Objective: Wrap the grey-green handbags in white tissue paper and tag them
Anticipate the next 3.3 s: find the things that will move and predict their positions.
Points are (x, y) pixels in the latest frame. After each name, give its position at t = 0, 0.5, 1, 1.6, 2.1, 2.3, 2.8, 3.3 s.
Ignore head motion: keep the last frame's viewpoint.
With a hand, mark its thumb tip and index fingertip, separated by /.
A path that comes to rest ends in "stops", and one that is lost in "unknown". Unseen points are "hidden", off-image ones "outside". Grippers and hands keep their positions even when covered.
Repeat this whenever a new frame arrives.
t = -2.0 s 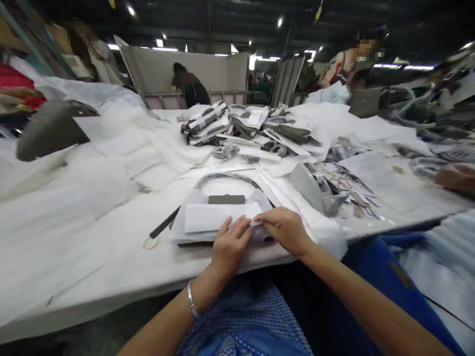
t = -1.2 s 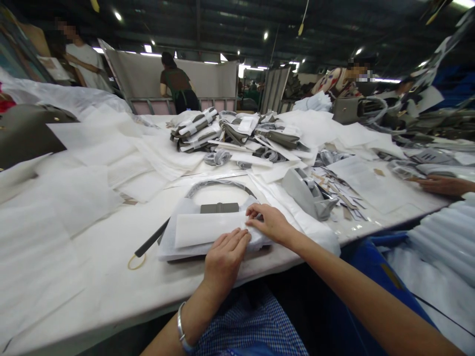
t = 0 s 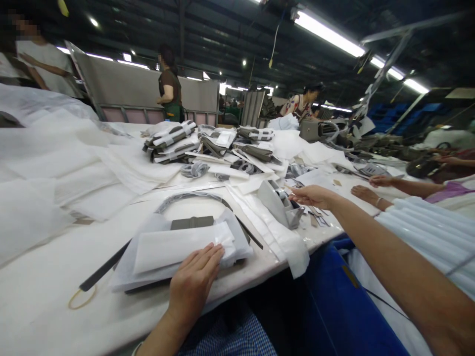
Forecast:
right hand: (288, 188)/(291, 191) (308, 221)/(307, 224) (313, 226)/(312, 227) (245, 256)/(248, 256) (226, 244)/(231, 243) (225, 242)/(227, 242) (219, 245)/(225, 231) (218, 216)/(214, 204)

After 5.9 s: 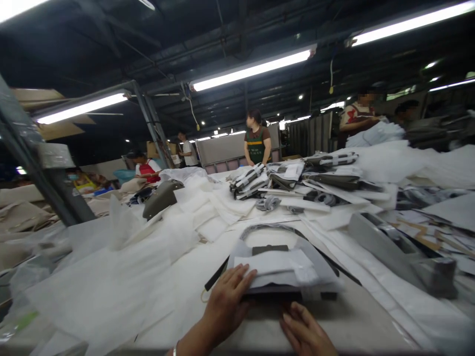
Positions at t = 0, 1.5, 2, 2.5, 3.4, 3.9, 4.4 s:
grey-green handbag wrapped in tissue: (276, 267) (261, 250) (264, 251) (280, 254) (267, 250) (280, 257) (270, 246)
folded white tissue packet: (273, 264) (263, 241) (264, 242) (275, 249) (268, 257) (285, 256) hidden
left hand: (242, 294)/(255, 271) (240, 278)/(237, 257) (240, 278)/(241, 256) (252, 280)/(252, 260) (253, 282)/(260, 265) (250, 280)/(258, 277) (225, 212)/(227, 210)
right hand: (288, 313)/(287, 305) (334, 291)/(325, 285) (272, 299)/(266, 276) (291, 286)/(281, 283) (297, 259)/(290, 256) (205, 260)/(204, 263) (208, 266)/(206, 269)

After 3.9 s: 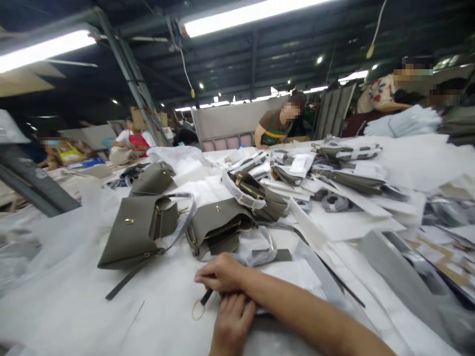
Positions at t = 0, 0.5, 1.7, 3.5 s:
grey-green handbag wrapped in tissue: (282, 279) (271, 260) (255, 252) (266, 252)
grey-green handbag with gold clasp: (219, 225) (219, 225) (219, 225) (190, 174)
left hand: (245, 301)/(254, 295) (221, 228)/(223, 220) (101, 192)/(87, 190) (195, 174)/(193, 174)
right hand: (195, 279)/(194, 279) (199, 283)/(197, 282) (204, 284)/(207, 289) (202, 288)/(204, 291)

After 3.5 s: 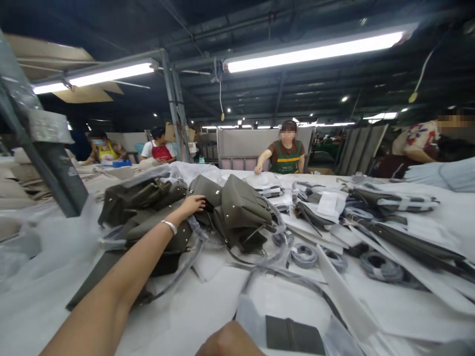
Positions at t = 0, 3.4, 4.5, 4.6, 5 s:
grey-green handbag wrapped in tissue: (289, 336) hidden hidden outside outside
grey-green handbag with gold clasp: (206, 198) (220, 206) stops
grey-green handbag with gold studs: (241, 210) (176, 217) (165, 231) stops
left hand: (211, 199)/(209, 198) (185, 184)/(179, 183) outside/(284, 350) outside outside

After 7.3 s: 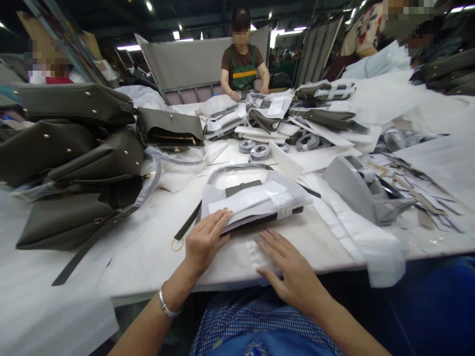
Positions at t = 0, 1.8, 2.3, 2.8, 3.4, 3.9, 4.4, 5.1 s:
grey-green handbag wrapped in tissue: (252, 201) (246, 223) (246, 223) (247, 225) (247, 223) (257, 221) (255, 224) (252, 227)
folded white tissue packet: (245, 201) (250, 222) (252, 222) (249, 223) (250, 222) (255, 218) (256, 221) (255, 224)
white tissue strip: hidden (229, 202) (224, 199) (214, 206) (217, 198) (224, 239) (226, 265) (230, 252)
left hand: (227, 228)/(230, 211) (229, 247)/(239, 237) (229, 248)/(239, 237) (231, 248)/(240, 236) (230, 247)/(240, 235) (230, 250)/(236, 237) (219, 246)/(229, 232) (221, 248)/(236, 234)
right hand: (260, 267)/(254, 241) (230, 187)/(235, 187) (226, 177)/(226, 177) (217, 197)/(216, 194) (204, 177)/(206, 180) (231, 241)/(219, 243) (240, 263)/(224, 268) (232, 205)/(234, 212)

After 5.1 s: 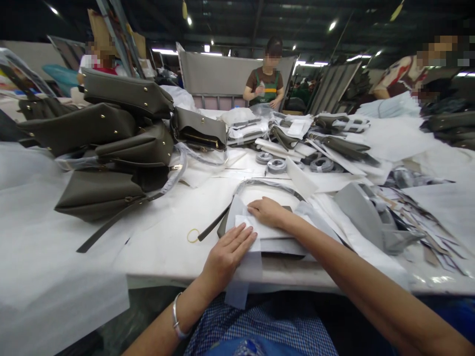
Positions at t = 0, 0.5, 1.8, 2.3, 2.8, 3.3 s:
grey-green handbag wrapped in tissue: (273, 232) (277, 230) (283, 234) (284, 234) (287, 237) (283, 230)
folded white tissue packet: (273, 231) (282, 229) (280, 232) (281, 232) (288, 230) (290, 229)
white tissue strip: (249, 252) (249, 258) (239, 283) (255, 298) (251, 245) (253, 240)
left hand: (241, 248)/(257, 236) (246, 250)/(256, 237) (244, 253)/(259, 241) (244, 253)/(259, 242) (247, 256)/(254, 249) (244, 258)/(250, 240)
right hand: (249, 210)/(250, 217) (249, 250)/(249, 220) (242, 296)/(229, 289) (267, 331)/(245, 328) (257, 233)/(248, 233) (247, 224)/(252, 223)

